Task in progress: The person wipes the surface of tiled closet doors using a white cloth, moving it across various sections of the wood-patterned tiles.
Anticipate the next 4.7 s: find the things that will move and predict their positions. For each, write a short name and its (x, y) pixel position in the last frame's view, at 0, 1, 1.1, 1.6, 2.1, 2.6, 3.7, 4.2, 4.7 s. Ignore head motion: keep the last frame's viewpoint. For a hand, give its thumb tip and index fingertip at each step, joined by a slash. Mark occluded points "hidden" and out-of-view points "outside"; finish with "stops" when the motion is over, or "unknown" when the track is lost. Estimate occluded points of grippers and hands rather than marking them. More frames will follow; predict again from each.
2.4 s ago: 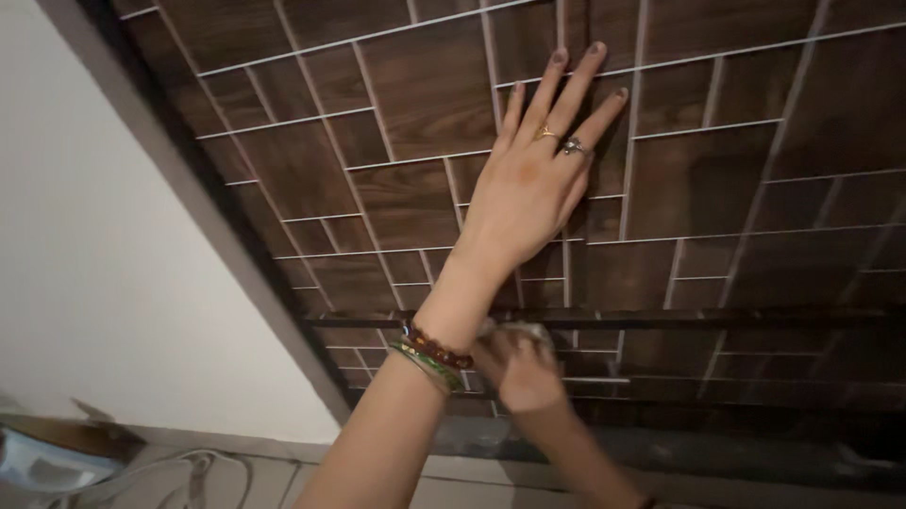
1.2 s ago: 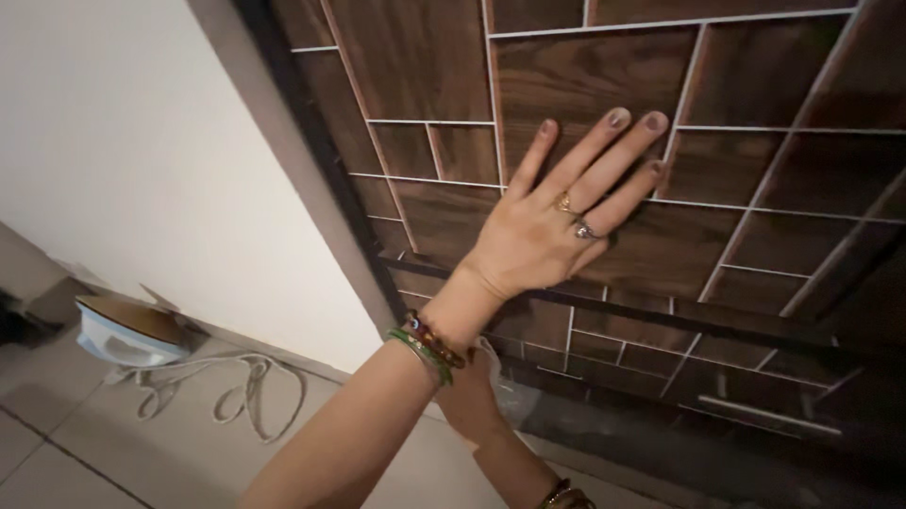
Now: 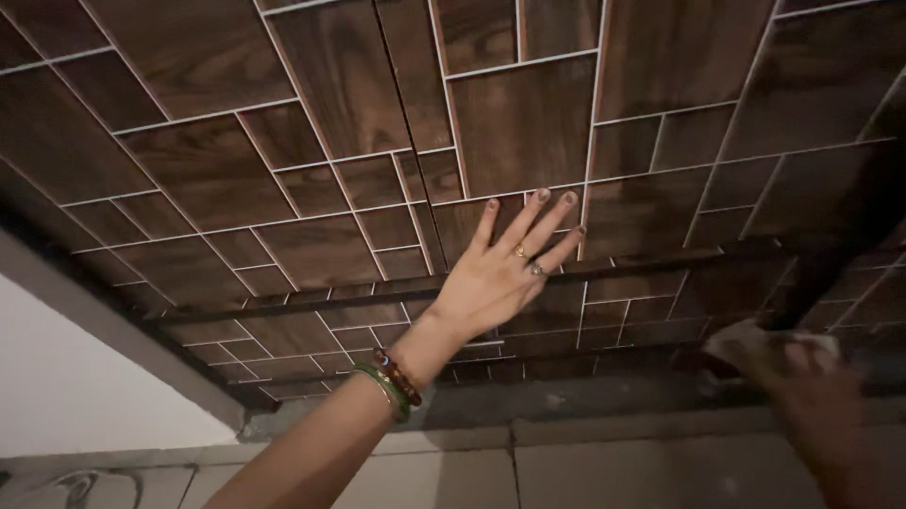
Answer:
white cloth: (764, 346) (487, 337) (478, 339) (453, 337) (465, 338) (433, 294) (892, 270) (874, 223) (810, 296)
left hand: (539, 275)/(580, 226) (411, 236)/(442, 191) (409, 236)/(440, 193) (407, 239)/(436, 195) (380, 236)/(412, 189) (373, 250)/(394, 198) (515, 295)/(551, 264) (585, 283)/(626, 256) (605, 293)/(644, 260)
right hand: (782, 380)/(733, 340) (492, 365)/(461, 334) (481, 357)/(459, 327) (463, 354)/(460, 322) (440, 369)/(417, 340) (439, 350)/(403, 300) (847, 309)/(891, 271) (842, 252)/(874, 204) (837, 266)/(838, 229)

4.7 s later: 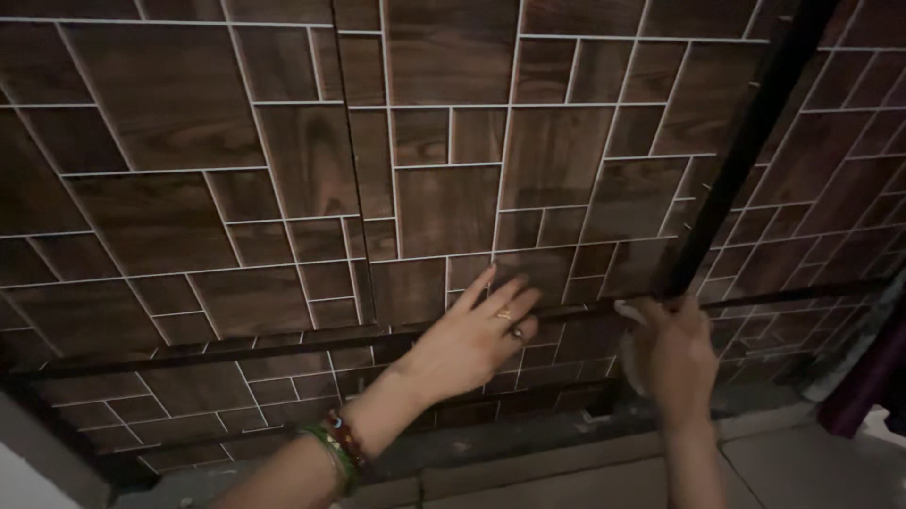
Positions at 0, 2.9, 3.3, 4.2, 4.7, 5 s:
white cloth: (631, 346) outside (151, 337) (518, 199) (538, 236) (514, 166)
right hand: (644, 325)/(642, 300) outside (150, 383)/(99, 363) (518, 238)/(494, 196) (557, 265)/(535, 217) (518, 207)/(490, 151)

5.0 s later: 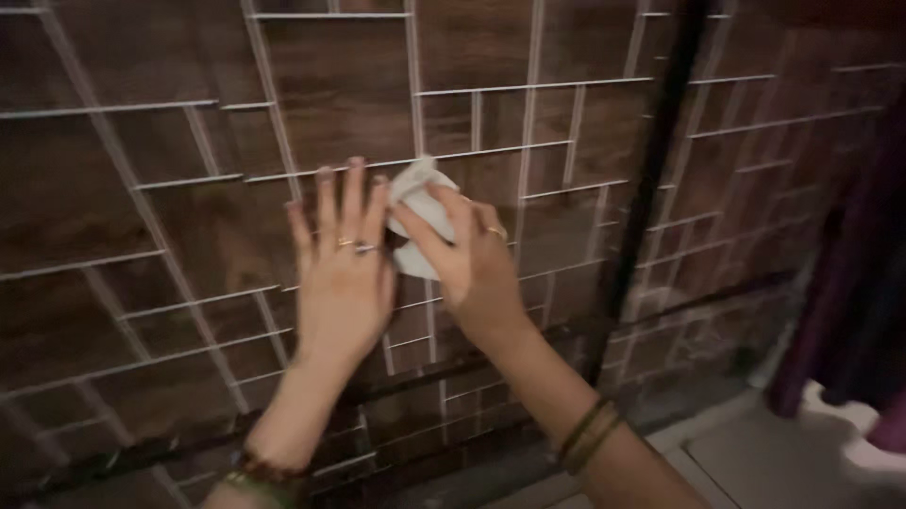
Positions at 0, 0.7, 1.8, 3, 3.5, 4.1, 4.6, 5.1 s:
white cloth: (422, 215) (464, 227) (449, 192) (390, 221) (447, 228) (463, 190) (435, 184) (450, 240)
left hand: (384, 258)/(376, 182) (371, 255)/(370, 186) (382, 247)/(362, 178) (366, 231)/(348, 154) (361, 242)/(338, 167) (348, 240)/(327, 160) (349, 263)/(317, 185) (374, 270)/(352, 191)
right hand: (434, 249)/(397, 206) (478, 244)/(467, 195) (464, 216)/(434, 173) (409, 249)/(374, 195) (467, 246)/(461, 188) (482, 213)/(467, 157) (463, 210)/(435, 150) (472, 260)/(452, 207)

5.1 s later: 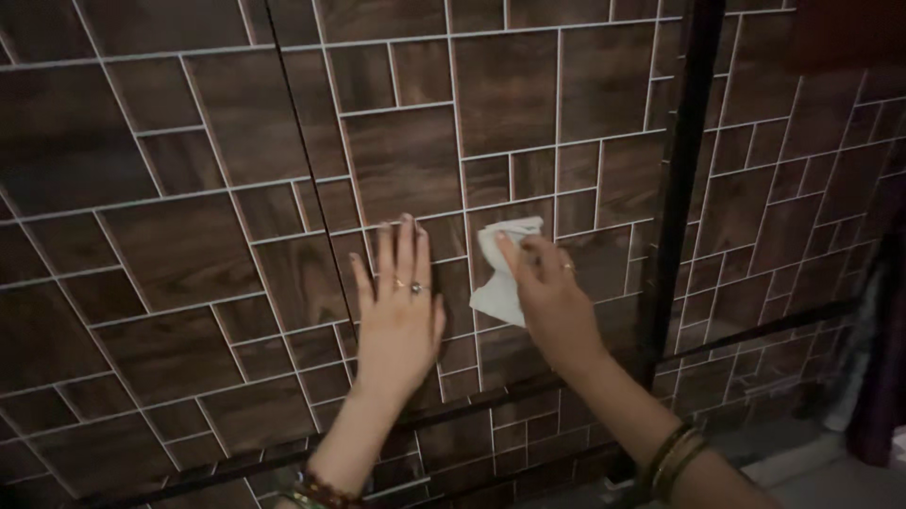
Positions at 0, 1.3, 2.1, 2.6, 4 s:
white cloth: (504, 269) (533, 269) (531, 264) (559, 211) (492, 268)
left hand: (438, 300)/(416, 233) (454, 319)/(454, 254) (450, 318)/(455, 255) (453, 318)/(454, 253) (436, 290)/(415, 258)
right hand: (526, 285)/(504, 239) (545, 287)/(535, 245) (546, 281)/(535, 232) (576, 224)/(557, 179) (507, 300)/(484, 243)

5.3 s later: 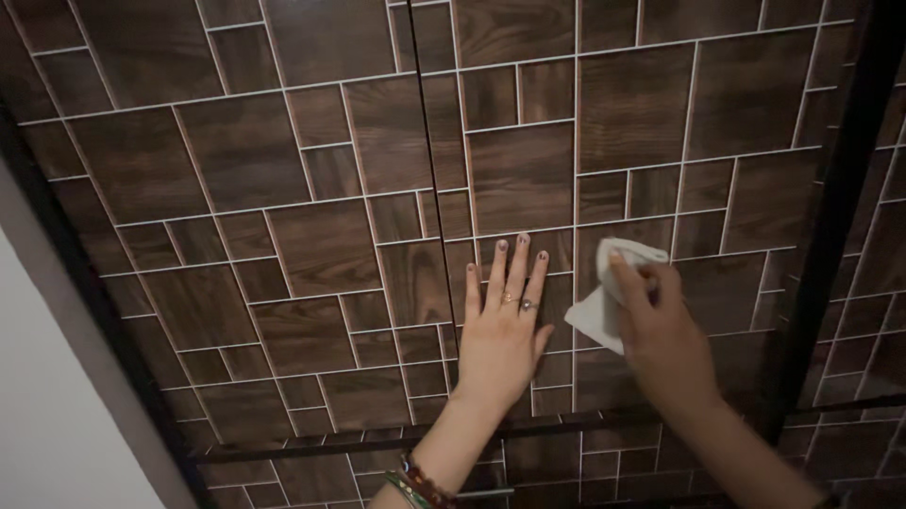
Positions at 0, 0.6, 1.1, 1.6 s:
white cloth: (612, 291) (672, 302) (661, 244) (603, 315)
left hand: (552, 329)/(541, 252) (538, 337)/(537, 255) (538, 340)/(542, 259) (507, 332)/(538, 266)
right hand: (626, 315)/(619, 260) (677, 322)/(701, 259) (667, 262)/(659, 213) (611, 337)/(625, 280)

